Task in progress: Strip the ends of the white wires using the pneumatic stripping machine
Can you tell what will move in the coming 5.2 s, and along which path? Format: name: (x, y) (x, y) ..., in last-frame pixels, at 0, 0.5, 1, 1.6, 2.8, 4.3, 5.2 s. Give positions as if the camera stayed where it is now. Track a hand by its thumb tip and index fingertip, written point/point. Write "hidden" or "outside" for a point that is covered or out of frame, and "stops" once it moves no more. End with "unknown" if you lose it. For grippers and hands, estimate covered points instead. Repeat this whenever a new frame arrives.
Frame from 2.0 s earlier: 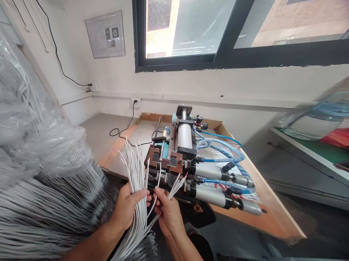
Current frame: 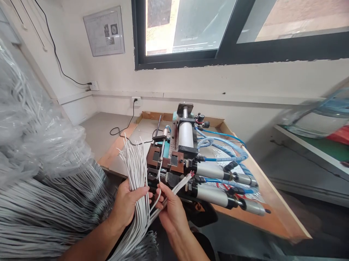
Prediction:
small bunch of stripped white wires: (177, 188) (174, 191) (176, 189) (173, 193) (171, 191) (173, 196) (169, 194)
left hand: (149, 187)/(146, 183) (151, 196)/(149, 190) (149, 193)/(145, 189) (151, 198)/(147, 189) (152, 196)/(150, 190) (149, 197)/(149, 193) (152, 198)/(152, 195)
right hand: (160, 181)/(159, 186) (156, 187)/(152, 189) (157, 182)/(154, 187) (156, 187)/(153, 188) (153, 187)/(151, 190) (157, 191)/(154, 195) (152, 191)/(149, 196)

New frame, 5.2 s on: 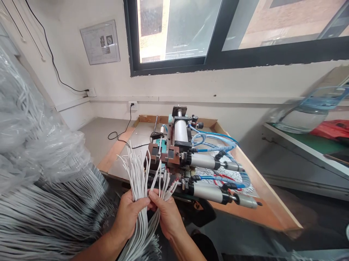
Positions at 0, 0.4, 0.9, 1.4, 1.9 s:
right hand: (151, 191)/(149, 196) (155, 191)/(152, 195) (156, 188)/(156, 194) stops

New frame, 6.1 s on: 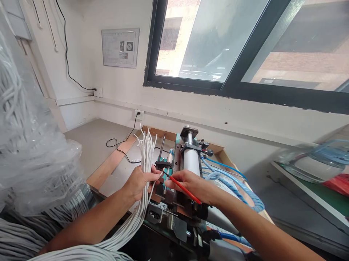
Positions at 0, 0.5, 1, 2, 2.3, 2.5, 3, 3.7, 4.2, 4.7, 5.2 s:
bundle of white wires: (146, 174) (139, 200) (138, 246) (134, 230) (135, 228) (135, 230) (135, 234) (134, 236) outside outside (133, 250)
single white wire: (153, 186) (152, 214) outside (163, 233) (163, 230) (163, 230) (155, 258) hidden hidden hidden hidden
left hand: (161, 176)/(157, 173) (159, 200)/(155, 195) (160, 246)/(156, 227) (152, 221)/(147, 213) (152, 222)/(147, 213) (152, 223)/(147, 215) (152, 228)/(149, 223) (148, 229)/(144, 225) outside (142, 257)/(140, 253) (148, 244)/(145, 242)

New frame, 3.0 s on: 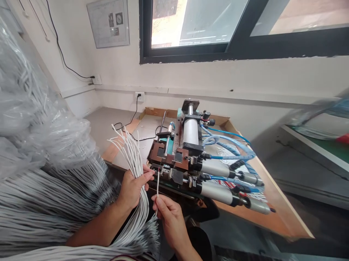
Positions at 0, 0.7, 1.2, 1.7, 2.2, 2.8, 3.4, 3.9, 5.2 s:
bundle of white wires: (140, 178) (141, 184) (137, 206) (137, 196) (140, 188) (145, 186) (143, 191) stops
left hand: (152, 173)/(150, 171) (150, 176)/(148, 176) (146, 203)/(145, 198) (147, 193)/(146, 192) (151, 184)/(148, 184) (156, 184)/(154, 184) (153, 190)/(152, 189) (153, 189)/(151, 188) (151, 188)/(150, 188)
right hand: (157, 198)/(152, 199) (149, 221)/(145, 207) (146, 207)/(141, 199) (161, 189)/(157, 188) (161, 185)/(156, 185) (163, 178)/(156, 181) (160, 189)/(156, 192) (159, 184)/(156, 188) (160, 195)/(156, 196)

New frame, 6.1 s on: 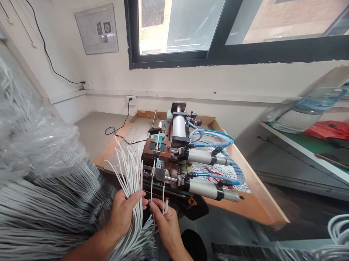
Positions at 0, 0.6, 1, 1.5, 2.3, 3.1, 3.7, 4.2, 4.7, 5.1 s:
small bunch of stripped white wires: (165, 204) hidden hidden hidden (167, 182) (162, 184) (170, 184) (168, 185) (171, 183) (165, 186)
left hand: (142, 191)/(143, 191) (146, 195)/(145, 194) (141, 188)/(141, 187) (142, 186)/(141, 184) (142, 187)/(141, 185) (143, 192)/(142, 189) (141, 188)/(141, 190) (144, 192)/(144, 191) (141, 191)/(140, 189) (143, 195)/(143, 196)
right hand: (152, 202)/(148, 203) (151, 196)/(145, 198) (153, 186)/(151, 191) (145, 188)/(141, 187) (152, 181)/(149, 184) (149, 183)/(145, 186) (153, 181)/(151, 187) (151, 184)/(147, 189) (153, 180)/(153, 188) (149, 184)/(146, 188)

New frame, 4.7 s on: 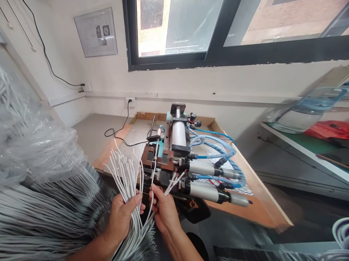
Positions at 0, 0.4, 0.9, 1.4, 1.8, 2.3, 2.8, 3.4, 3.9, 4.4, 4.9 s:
bundle of white wires: (133, 199) (133, 203) (131, 204) (133, 206) (125, 200) (127, 200) (123, 196) (123, 195) (125, 197) (128, 204) (133, 210)
small bunch of stripped white wires: (171, 186) (164, 190) (169, 191) (164, 190) (170, 218) (167, 236) (172, 202) (166, 195) (164, 223) hidden hidden
left hand: (140, 195)/(139, 193) (142, 200)/(143, 200) (141, 201)/(141, 199) (142, 204)/(143, 205) (136, 192)/(139, 191) (137, 193)/(136, 196) (134, 187)/(134, 190) (134, 187)/(134, 193) (134, 190)/(135, 192) (135, 193)/(134, 192) (142, 209)/(143, 207)
right hand: (152, 183)/(152, 192) (149, 188)/(145, 192) (152, 188)/(150, 193) (148, 189)/(144, 191) (153, 219)/(148, 222) (148, 241)/(143, 250) (155, 199)/(149, 200) (149, 194)/(145, 197) (150, 228)/(152, 235) (125, 232)/(114, 255) (143, 193)/(141, 198)

